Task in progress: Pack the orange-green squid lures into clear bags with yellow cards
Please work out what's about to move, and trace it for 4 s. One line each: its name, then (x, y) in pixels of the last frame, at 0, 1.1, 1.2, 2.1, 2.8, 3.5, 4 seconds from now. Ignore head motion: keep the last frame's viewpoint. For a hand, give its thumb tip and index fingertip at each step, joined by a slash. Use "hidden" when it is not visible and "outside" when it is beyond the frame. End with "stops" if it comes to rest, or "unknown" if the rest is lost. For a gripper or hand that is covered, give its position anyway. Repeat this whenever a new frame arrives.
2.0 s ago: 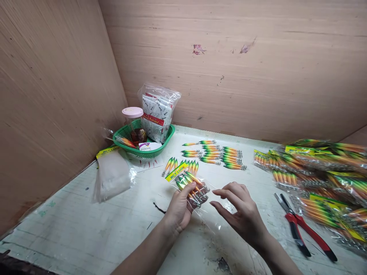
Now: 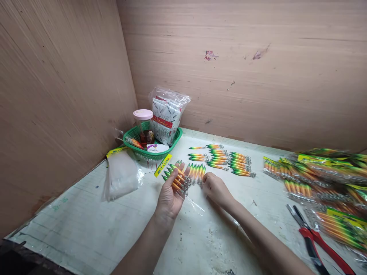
clear lure bag with yellow card: (175, 178) (181, 181) (181, 181) (195, 191) (219, 215) (220, 218) (219, 222)
orange-green squid lure: (202, 173) (220, 177) (223, 179) (208, 194) (228, 215) (230, 220) (228, 222)
left hand: (178, 171)/(177, 163) (184, 174)/(185, 168) (184, 173)/(185, 168) (201, 184)/(202, 181) (232, 231)/(222, 212) (219, 251)/(196, 210) (221, 254)/(194, 210)
right hand: (205, 186)/(205, 185) (221, 189)/(219, 188) (227, 192)/(227, 189) (225, 212)/(221, 216) (243, 244)/(246, 262) (212, 261)/(216, 267) (291, 250)/(286, 254)

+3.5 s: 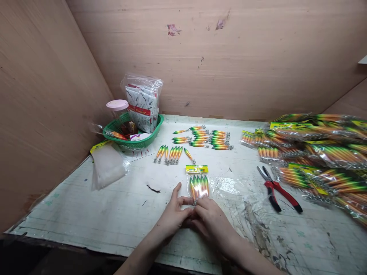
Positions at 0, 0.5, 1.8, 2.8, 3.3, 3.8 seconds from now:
clear lure bag with yellow card: (198, 186) (198, 189) (197, 182) (198, 189) (199, 191) (199, 202)
orange-green squid lure: (206, 186) (205, 188) hidden (206, 189) (206, 191) (207, 202)
left hand: (195, 208)/(180, 184) (197, 210)/(179, 184) (190, 210)/(202, 189) (185, 211)/(197, 188) (189, 218)/(194, 224) (195, 233)/(196, 235)
right hand: (192, 217)/(194, 220) (249, 196)/(246, 200) (204, 207)/(197, 199) (213, 210)/(207, 199) (222, 224)/(213, 223) (227, 237)/(222, 242)

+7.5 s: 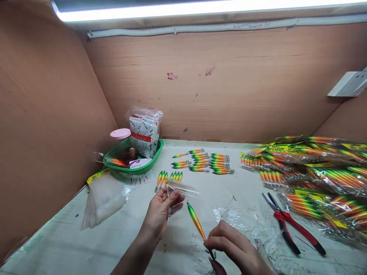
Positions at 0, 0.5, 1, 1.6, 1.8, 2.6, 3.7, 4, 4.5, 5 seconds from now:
clear lure bag with yellow card: (179, 195) (164, 212) (190, 199) (187, 200) (187, 202) (180, 205) (158, 186) (156, 189) (159, 192) (169, 192)
orange-green squid lure: (197, 222) (200, 223) (202, 223) (192, 206) (191, 201) (176, 214) (150, 191) (150, 191) (153, 193) (161, 196)
orange-green squid lure: (180, 178) (180, 178) (180, 178) hidden hidden hidden (182, 190) (180, 191) (175, 194) (160, 193)
left hand: (177, 194)/(171, 192) (162, 222)/(156, 227) (193, 205)/(189, 198) (188, 204)/(200, 205) (190, 206)/(201, 206) (180, 201)/(188, 196) (156, 183)/(158, 182) (153, 182)/(156, 179) (158, 183)/(162, 180) (166, 186)/(171, 182)

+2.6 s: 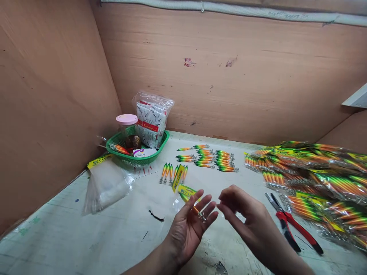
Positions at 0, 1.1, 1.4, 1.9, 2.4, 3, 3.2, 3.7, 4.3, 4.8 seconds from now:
clear lure bag with yellow card: (192, 199) (167, 178) (165, 181) (168, 184) (178, 184) (151, 174) (153, 175) (170, 184) (180, 185) (176, 183)
orange-green squid lure: (193, 207) (164, 182) (162, 182) (166, 184) (175, 188) hidden hidden hidden hidden hidden
orange-green squid lure: hidden (192, 184) (194, 185) (202, 188) (181, 185) (154, 173) (156, 175) (171, 183) hidden hidden
pair of orange-green squid lures: (181, 171) (181, 171) (181, 171) (181, 171) (181, 171) (180, 171) (182, 172) (204, 213) (186, 186) (181, 179)
left hand: (192, 194)/(199, 190) (165, 174)/(168, 173) (162, 173)/(165, 170) (167, 175)/(170, 172) (176, 178)/(179, 175) (148, 168)/(153, 165) (151, 168)/(155, 166) (171, 175)/(174, 173) (180, 181)/(186, 180) (179, 181)/(184, 179)
right hand: (223, 200)/(223, 201) (197, 187)/(196, 184) (189, 185)/(189, 184) (215, 210)/(207, 202) (194, 198)/(187, 199) (180, 183)/(181, 182) (183, 184)/(183, 183) (229, 239)/(224, 238) (200, 200)/(195, 204) (196, 193)/(198, 196)

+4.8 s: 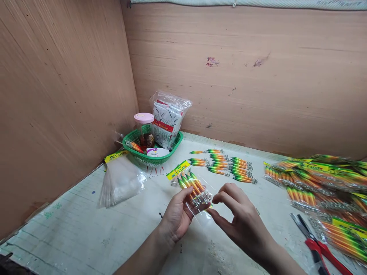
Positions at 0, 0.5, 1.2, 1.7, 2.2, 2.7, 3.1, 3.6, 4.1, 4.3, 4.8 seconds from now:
clear lure bag with yellow card: (190, 188) (190, 189) (167, 179) (177, 184) (184, 189) (190, 192) (189, 192) (193, 192) (193, 193) (194, 194) (194, 196)
pair of orange-green squid lures: (196, 185) (195, 186) (171, 176) (181, 180) (187, 184) hidden hidden hidden hidden hidden hidden
orange-green squid lure: hidden hidden (192, 172) (223, 183) (219, 217) (205, 196) (204, 195) (205, 192) (205, 194) (206, 195) (206, 197)
left hand: (193, 187)/(199, 185) (194, 186)/(199, 185) (172, 174)/(174, 169) (183, 181)/(185, 177) (190, 185)/(192, 183) (195, 189)/(197, 189) (195, 188)/(196, 189) (200, 191)/(202, 192) (201, 193)/(202, 193) (205, 197)/(204, 195) (206, 198)/(204, 197)
right hand: (213, 204)/(215, 208) (213, 201)/(217, 204) (181, 183)/(184, 181) (231, 200)/(229, 197) (241, 250)/(237, 242) (218, 215)/(213, 210) (218, 216)/(214, 205) (221, 214)/(221, 217) (221, 217)/(221, 221) stops

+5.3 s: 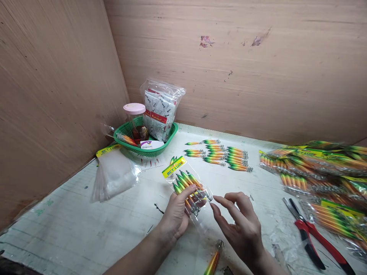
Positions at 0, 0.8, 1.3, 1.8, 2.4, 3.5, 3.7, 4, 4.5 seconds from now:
clear lure bag with yellow card: (186, 186) (189, 189) (191, 189) (191, 190) (188, 188) (219, 207) (219, 204) (222, 204) (223, 205)
orange-green squid lure: (198, 184) (198, 184) (199, 184) (199, 184) (197, 183) (227, 206) (228, 202) (230, 203) (231, 206)
left hand: (196, 185)/(195, 184) (198, 188)/(199, 187) (201, 188)/(202, 187) (201, 189)/(201, 187) (197, 186)/(197, 185) (227, 243)/(231, 209) (221, 235)/(231, 209) (221, 228)/(232, 207) (214, 233)/(216, 236)
right hand: (219, 205)/(215, 200) (216, 204)/(214, 201) (215, 203)/(219, 206) (215, 205)/(213, 204) (217, 203)/(211, 201) (239, 227)/(238, 229) (232, 226)/(231, 224) (230, 222)/(230, 222) (229, 241)/(227, 246)

